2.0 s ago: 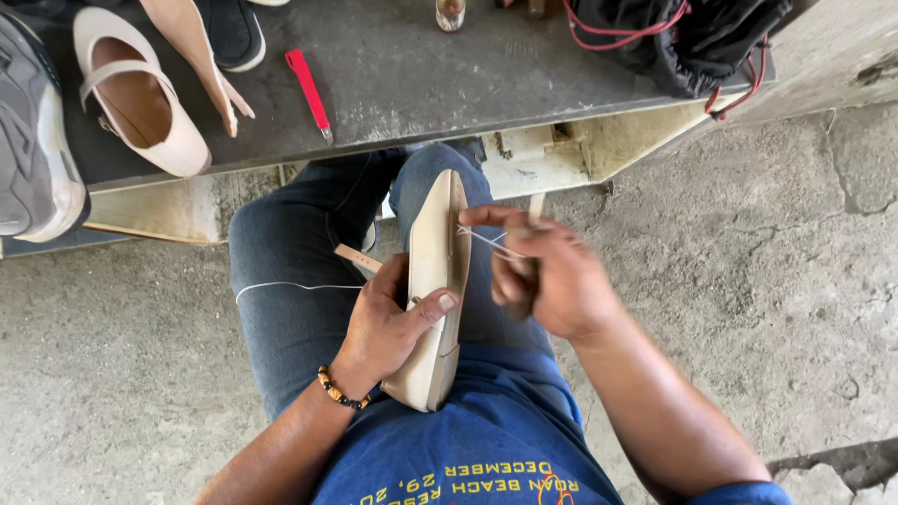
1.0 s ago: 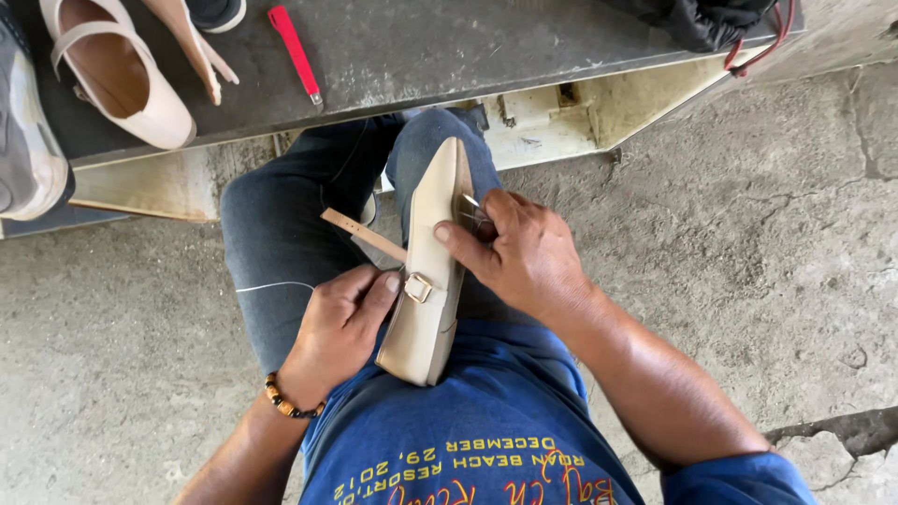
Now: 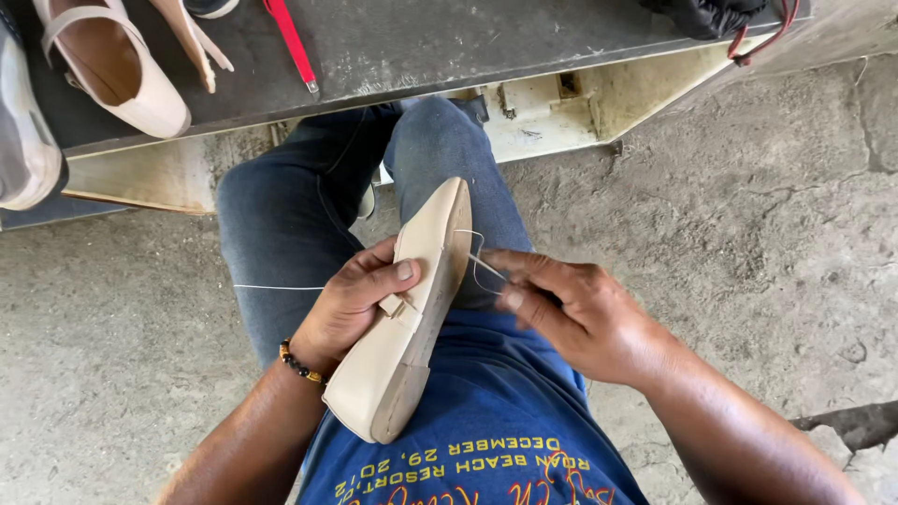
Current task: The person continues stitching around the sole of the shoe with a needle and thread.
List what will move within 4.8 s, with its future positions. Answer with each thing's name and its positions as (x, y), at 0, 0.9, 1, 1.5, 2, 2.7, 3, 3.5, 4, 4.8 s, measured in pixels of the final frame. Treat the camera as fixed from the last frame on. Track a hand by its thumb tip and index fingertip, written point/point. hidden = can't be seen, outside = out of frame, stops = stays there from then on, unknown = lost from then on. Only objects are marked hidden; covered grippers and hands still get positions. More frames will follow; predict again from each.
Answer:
beige flat shoe with buckle: (404, 311) (400, 310) (399, 310) (400, 311) (400, 311) (415, 315) (422, 317) (429, 315) (436, 281) (445, 254)
stitching awl needle: (494, 271) (489, 265) (487, 265) (481, 259) (480, 255) (493, 254) (488, 254) (486, 253) (494, 220) (486, 209)
white thread: (288, 288) (283, 288) (282, 289) (281, 288) (281, 288) (292, 281) (296, 278) (297, 276) (411, 235) (414, 229)
left hand: (417, 268)/(433, 253) (405, 264)/(421, 255) (405, 263)/(421, 255) (404, 266)/(419, 258) (405, 260)/(426, 250) (459, 259)/(456, 253) (462, 258)/(451, 254) (467, 251)/(458, 252) (388, 260)/(373, 217) (404, 241)/(403, 233)
right hand: (514, 296)/(488, 261) (503, 280)/(477, 245) (498, 281)/(473, 247) (496, 273)/(472, 240) (499, 269)/(471, 246) (537, 257)/(488, 251) (523, 257)/(485, 250) (505, 259)/(481, 252) (506, 216)/(502, 215) (495, 208)/(515, 216)

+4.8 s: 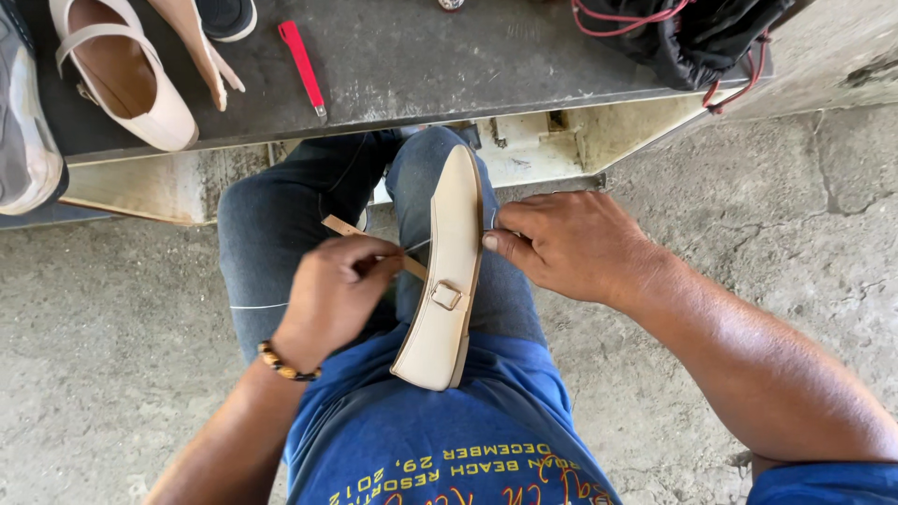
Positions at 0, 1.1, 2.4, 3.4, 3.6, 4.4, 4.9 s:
beige flat shoe with buckle: (446, 274) (446, 270) (442, 264) (426, 262) (430, 256) (425, 268) (426, 268)
stitching awl needle: (487, 233) (485, 240) (481, 222) (459, 243) (469, 237) (481, 236) (487, 242)
white thread: (415, 248) (280, 307) (280, 296) (265, 289) (307, 262) stops
left hand: (405, 259)/(405, 251) (423, 251)/(421, 244) (440, 257)/(447, 235) (395, 257)/(371, 197) (418, 261)/(417, 201) (389, 271)/(406, 215) (392, 276)/(410, 225)
right hand: (496, 232)/(514, 240) (492, 246)/(504, 255) (474, 222)/(541, 235) (427, 273)/(452, 270) (431, 277)/(452, 275) (484, 257)/(471, 255) (495, 248)/(485, 239)

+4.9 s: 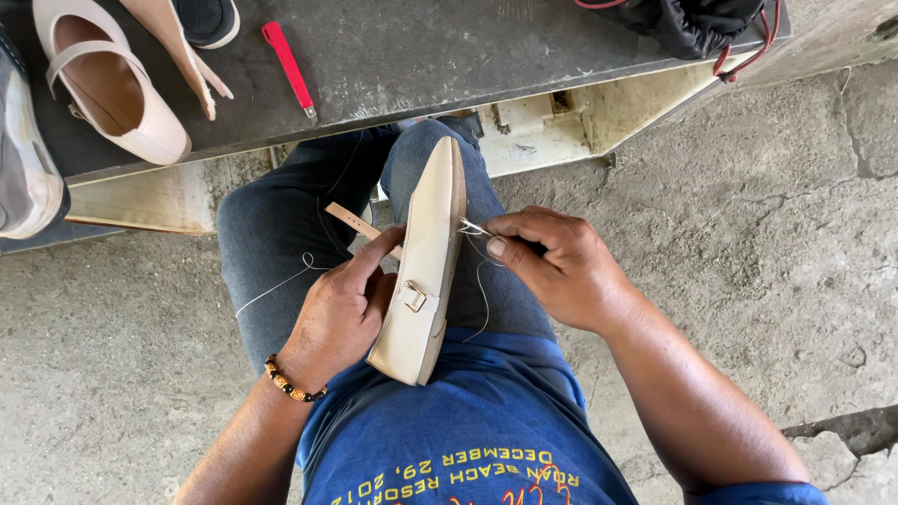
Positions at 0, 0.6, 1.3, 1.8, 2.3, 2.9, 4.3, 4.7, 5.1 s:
beige flat shoe with buckle: (425, 264) (429, 265) (426, 264) (436, 264) (453, 262) (452, 267) (403, 318) (409, 321) (411, 322)
stitching awl needle: (485, 233) (505, 237) (509, 205) (506, 218) (499, 198) (478, 204) (515, 233) (496, 262) (476, 274)
white thread: (299, 272) (302, 270) (304, 272) (310, 271) (363, 268) (303, 302) (271, 318) (276, 317) (280, 315)
left hand: (392, 274)/(406, 220) (400, 281)/(417, 243) (394, 300)/(402, 288) (403, 308)/(418, 306) (296, 291)/(301, 306) (387, 313)/(384, 351) (382, 295)/(408, 284) (406, 301)/(421, 282) (412, 307)/(426, 281)
right hand: (495, 239)/(483, 230) (515, 254)/(498, 260) (484, 226)/(486, 210) (473, 264)/(493, 224) (456, 237)/(492, 231) (448, 227)/(494, 222) (518, 253)/(499, 245) (517, 288)/(496, 263) (496, 293)/(467, 259)

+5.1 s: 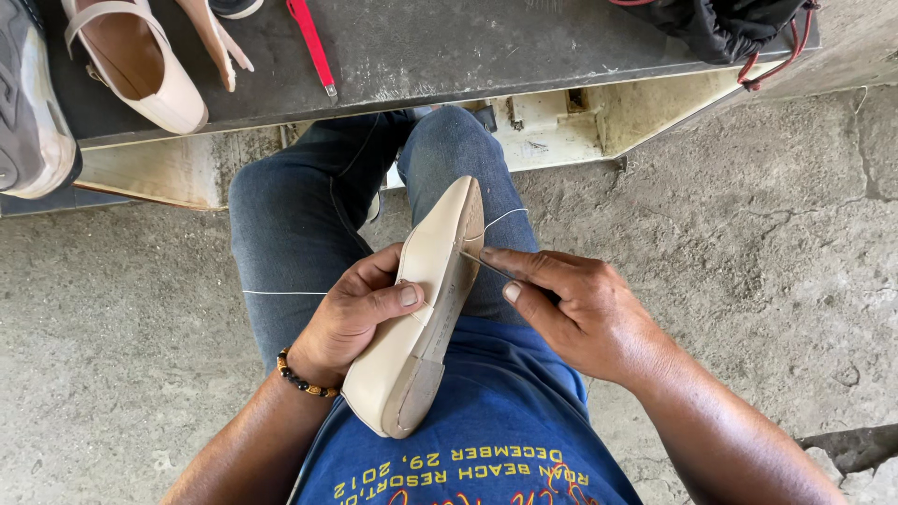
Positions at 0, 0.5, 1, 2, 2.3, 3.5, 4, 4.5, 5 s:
beige flat shoe with buckle: (420, 309) (419, 308) (420, 311) (423, 324) (425, 326) (447, 270) (448, 271) (441, 267) (449, 258)
stitching awl needle: (490, 265) (491, 266) (491, 262) (492, 269) (483, 267) (495, 229) (509, 225) (523, 221) (514, 216)
white thread: (289, 293) (289, 293) (283, 292) (297, 283) (294, 283) (397, 244) (295, 284) (301, 286) (309, 283)
left hand: (422, 294)/(437, 270) (419, 293)/(435, 264) (408, 271)/(438, 267) (465, 281)/(470, 262) (465, 276)/(470, 260) (354, 259)/(371, 260) (459, 253)/(460, 234) (441, 252)/(446, 232) (442, 237)/(443, 202)
right hand: (508, 285)/(482, 249) (508, 282)/(481, 249) (525, 283)/(491, 256) (535, 281)/(489, 266) (526, 277)/(488, 264) (505, 230)/(508, 236) (497, 231)/(517, 250) (488, 228)/(555, 241) (466, 256)/(505, 246)

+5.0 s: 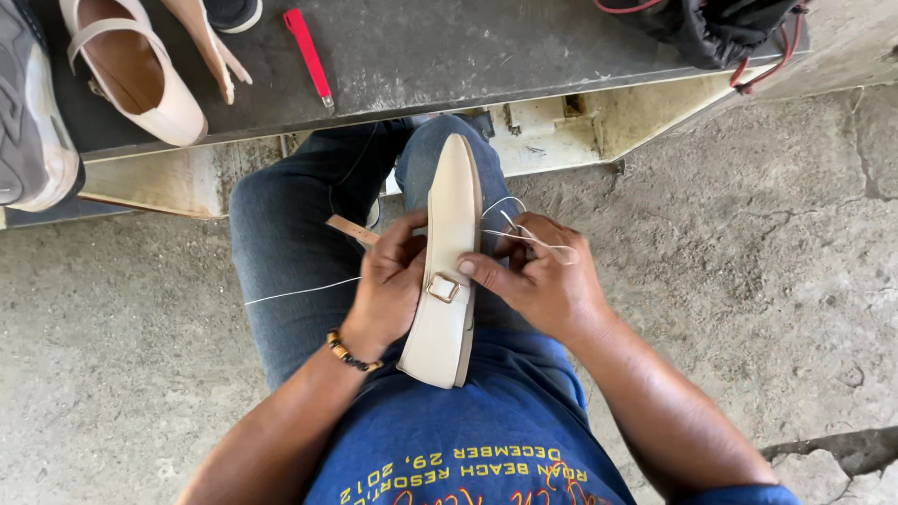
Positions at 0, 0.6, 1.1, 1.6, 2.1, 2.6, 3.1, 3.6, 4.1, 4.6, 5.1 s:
stitching awl needle: (511, 222) (502, 224) (502, 232) (521, 250) (504, 251) (501, 237) (495, 243) (492, 245) (468, 263) (498, 250) (501, 244)
white thread: (309, 290) (302, 272) (306, 274) (304, 272) (304, 272) (303, 272) (303, 273) stops
left hand: (440, 243)/(441, 208) (466, 290)/(422, 200) (468, 286)/(439, 204) (463, 285)/(436, 206) (462, 287)/(432, 207) (460, 287)/(431, 206) (460, 285)/(430, 206) (458, 284)/(428, 205) (447, 282)/(422, 205) (449, 286)/(420, 208) (452, 287)/(423, 207)
right hand: (464, 262)/(503, 251) (509, 243)/(508, 244) (509, 243)/(501, 234) (530, 271)/(513, 266) (516, 262)/(506, 255) (510, 255)/(499, 239) (501, 258)/(491, 250) (498, 258)/(489, 251) (460, 282)/(470, 250) (515, 269)/(507, 247) (512, 256)/(502, 244)

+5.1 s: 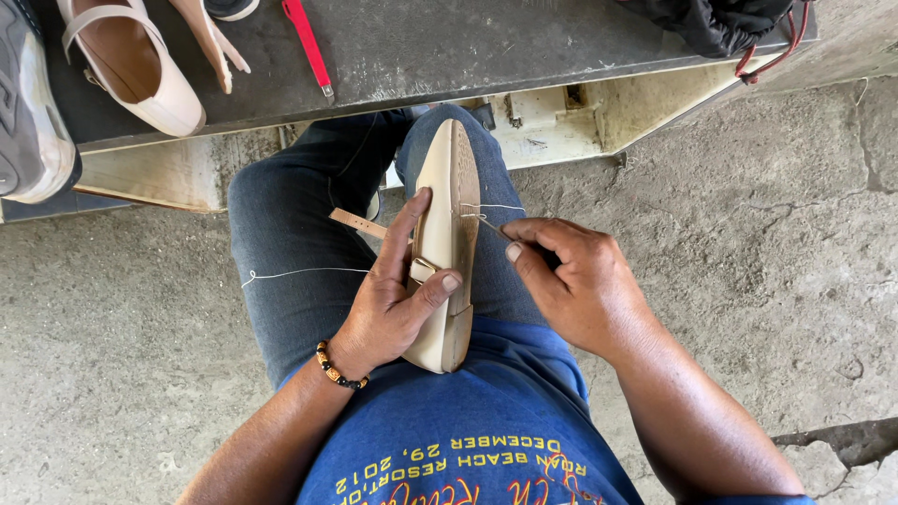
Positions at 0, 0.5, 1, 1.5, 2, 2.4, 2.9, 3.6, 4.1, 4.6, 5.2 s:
stitching awl needle: (502, 234) (501, 242) (496, 208) (504, 218) (497, 237) (512, 230) (508, 235) (507, 237) (505, 239) (496, 242) (499, 243)
right hand: (513, 246)/(503, 235) (519, 253)/(504, 243) (508, 224)/(500, 227) (516, 230)/(506, 215) (511, 247)/(503, 253) (534, 240)/(522, 230) (522, 244)/(512, 236) (522, 248)/(512, 245) (520, 247)/(508, 245) (509, 248)/(497, 246) (517, 251)/(505, 249)

